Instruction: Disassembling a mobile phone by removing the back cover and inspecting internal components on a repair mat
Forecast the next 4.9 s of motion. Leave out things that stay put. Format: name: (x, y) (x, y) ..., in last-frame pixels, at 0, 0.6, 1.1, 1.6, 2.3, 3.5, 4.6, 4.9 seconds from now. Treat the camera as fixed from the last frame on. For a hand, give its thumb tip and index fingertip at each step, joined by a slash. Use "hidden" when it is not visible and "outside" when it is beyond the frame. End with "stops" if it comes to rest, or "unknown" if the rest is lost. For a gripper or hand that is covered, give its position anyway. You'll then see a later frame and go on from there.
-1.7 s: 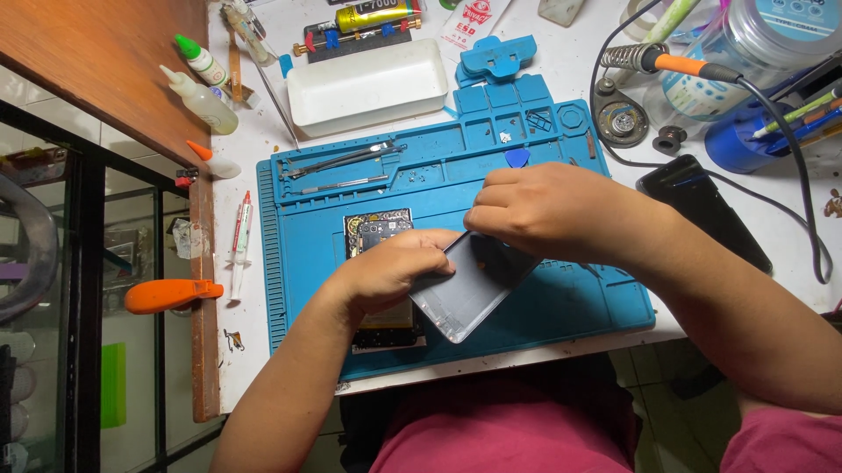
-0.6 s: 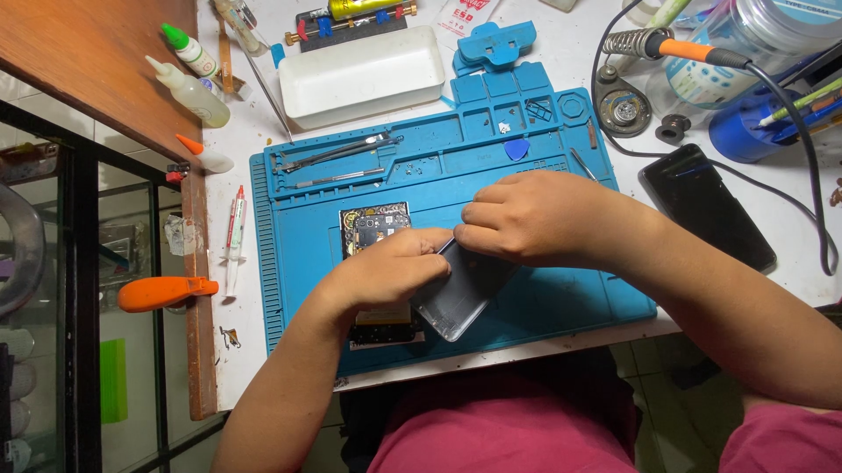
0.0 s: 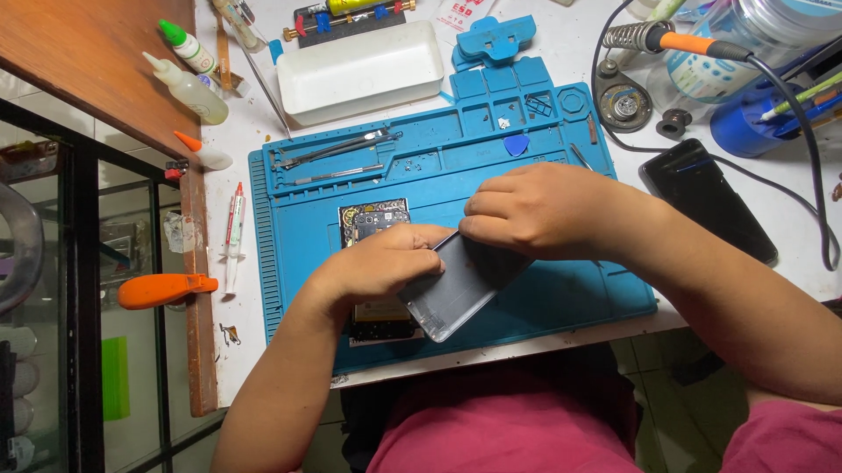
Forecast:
gray phone back cover: (463, 280) (467, 278) (467, 278) (469, 278) (459, 246) stops
left hand: (439, 266)/(469, 259) (443, 270)/(480, 253) (438, 272)/(476, 258) (439, 273)/(479, 258) (433, 249)/(468, 238) (433, 244)/(470, 226) (429, 246)/(465, 235) (431, 247)/(467, 235)
right hand: (483, 231)/(475, 231) (486, 223)/(481, 223) (483, 230)/(477, 224) (492, 225)/(480, 223) (584, 131)/(566, 135) (565, 125)/(557, 119) (550, 133)/(550, 129) (554, 128)/(551, 127)

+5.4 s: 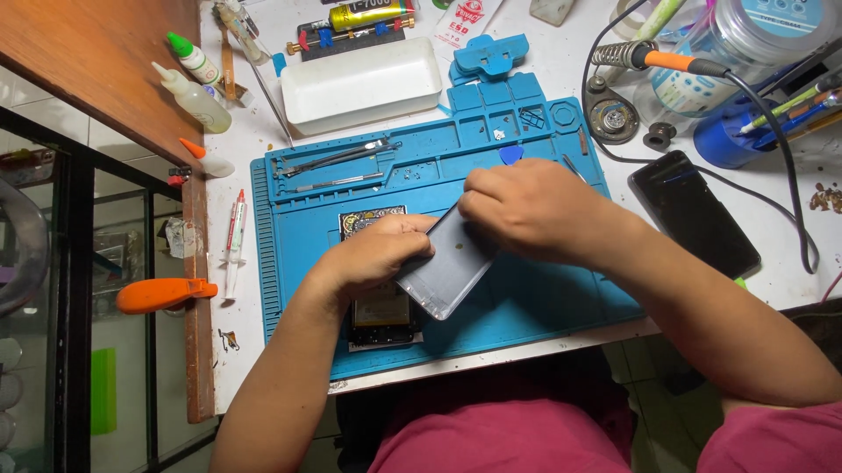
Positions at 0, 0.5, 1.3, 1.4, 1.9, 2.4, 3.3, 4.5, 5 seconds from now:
left hand: (430, 252)/(460, 243) (429, 253)/(453, 253) (431, 258)/(461, 254) (433, 256)/(460, 256) (432, 257)/(456, 261) (432, 257)/(456, 259) (434, 261)/(444, 269) (435, 263)/(467, 263) (435, 264)/(469, 262)
right hand: (475, 211)/(474, 207) (457, 223)/(459, 221) (475, 206)/(465, 209) (471, 208)/(461, 212) (467, 214)/(461, 220) (466, 219)/(461, 223) (475, 226)/(459, 231) (484, 193)/(478, 193) (484, 214)/(474, 210)

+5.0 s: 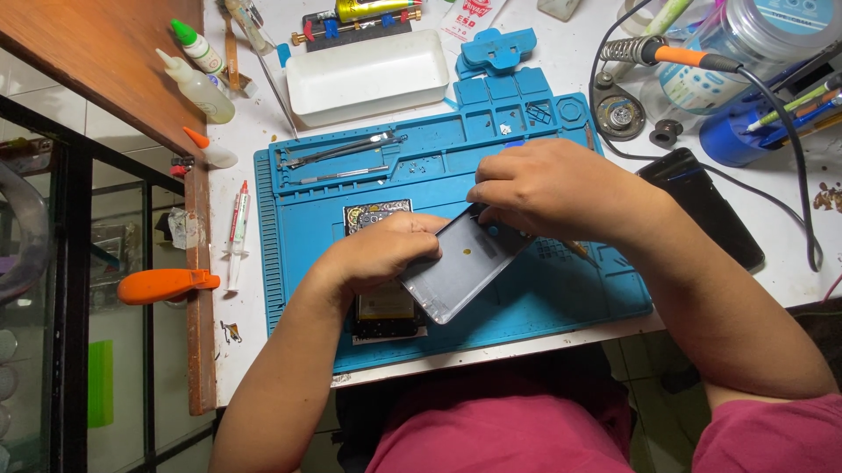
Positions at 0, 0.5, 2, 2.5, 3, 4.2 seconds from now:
right hand: (491, 206)/(481, 202) (486, 207)/(473, 209) (481, 206)/(480, 207) (477, 209)/(476, 208) (485, 205)/(479, 199) (472, 209)/(468, 207)

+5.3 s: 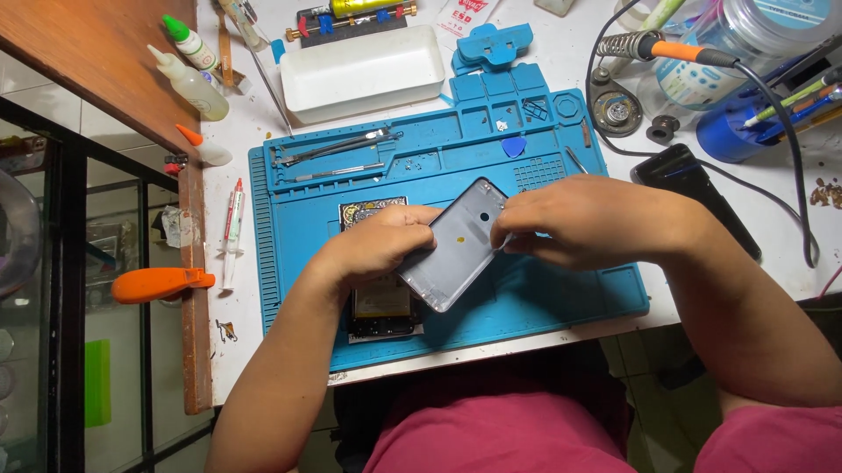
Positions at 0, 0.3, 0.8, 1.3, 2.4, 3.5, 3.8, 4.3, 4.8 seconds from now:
gray phone back cover: (458, 244) (458, 246) (456, 244) (457, 246) (390, 172) (274, 276) (287, 279) (298, 269) (302, 271)
opened phone body with exposed battery: hidden hidden hidden hidden (380, 288) (392, 266) (395, 271) (391, 280) (398, 280)
left hand: (433, 245)/(468, 240) (434, 248)/(471, 243) (433, 247)/(469, 230) (433, 247)/(467, 222) (363, 199)/(384, 160) (263, 308)/(277, 256) (271, 316)/(289, 268) (278, 304)/(292, 253) (285, 302)/(299, 254)
right hand: (532, 246)/(494, 247) (532, 243)/(486, 245) (528, 245)/(478, 247) (518, 243)/(475, 247) (385, 335)/(407, 261) (389, 321)/(430, 234) (398, 337)/(424, 242) (391, 335)/(419, 254) (450, 292)/(422, 273)

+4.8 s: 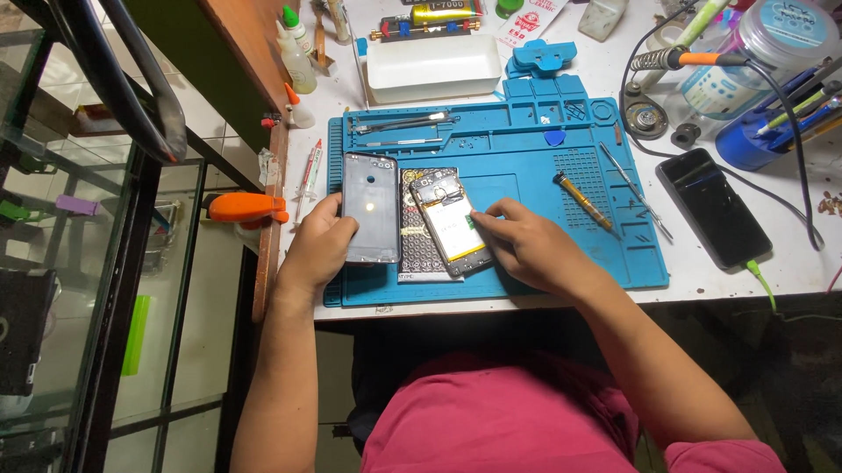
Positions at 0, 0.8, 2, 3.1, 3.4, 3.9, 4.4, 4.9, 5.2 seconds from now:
gray phone back cover: (370, 208) (372, 211) (386, 216) stops
left hand: (356, 227)/(370, 193) (360, 229)/(371, 199) (367, 231)/(340, 206) (469, 235)/(477, 208) (467, 229)/(475, 214) (468, 238)/(470, 218) (465, 238)/(465, 217) (463, 241)/(458, 223) (458, 254)/(449, 238)
right hand: (493, 240)/(470, 222) (501, 228)/(479, 228) (498, 222)/(482, 229) (526, 240)/(497, 178) (527, 260)/(496, 201) (522, 264)/(491, 211) (513, 259)/(490, 201) (531, 254)/(498, 200) (513, 238)/(488, 219)

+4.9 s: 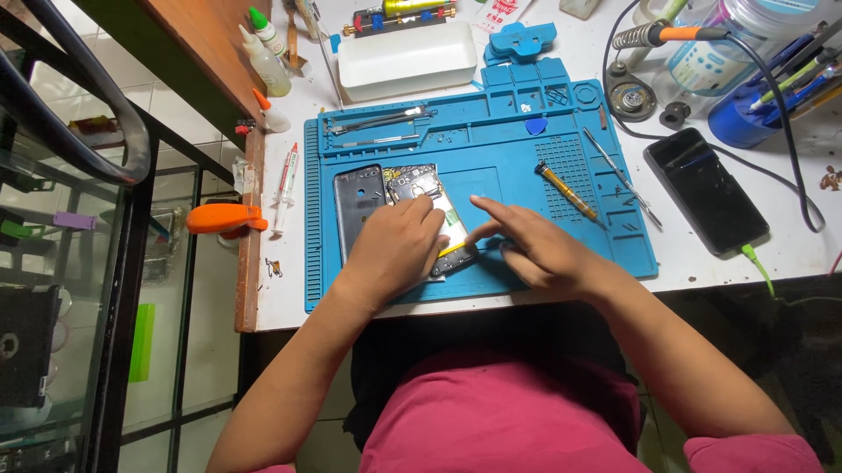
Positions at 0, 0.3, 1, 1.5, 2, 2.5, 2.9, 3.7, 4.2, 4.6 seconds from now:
gray phone back cover: (362, 213) (362, 213) (362, 213) (362, 213) (362, 213) (362, 213) (363, 219) (382, 211) (474, 193) (495, 212)
left hand: (441, 240)/(435, 222) (435, 254)/(426, 238) (442, 272)/(423, 253) (448, 270)/(433, 249) (447, 270)/(431, 249) (380, 246)/(358, 227) (352, 219)/(337, 227) (349, 209)/(349, 217) (448, 181)/(430, 175) (449, 178)/(449, 186)
right hand: (510, 250)/(473, 197) (494, 234)/(467, 215) (485, 243)/(459, 229) (496, 246)/(471, 229) (490, 234)/(465, 226) (503, 231)/(479, 218) (491, 227)/(467, 215) (475, 215)/(456, 204) (496, 204)/(488, 178) (509, 192)/(492, 187)

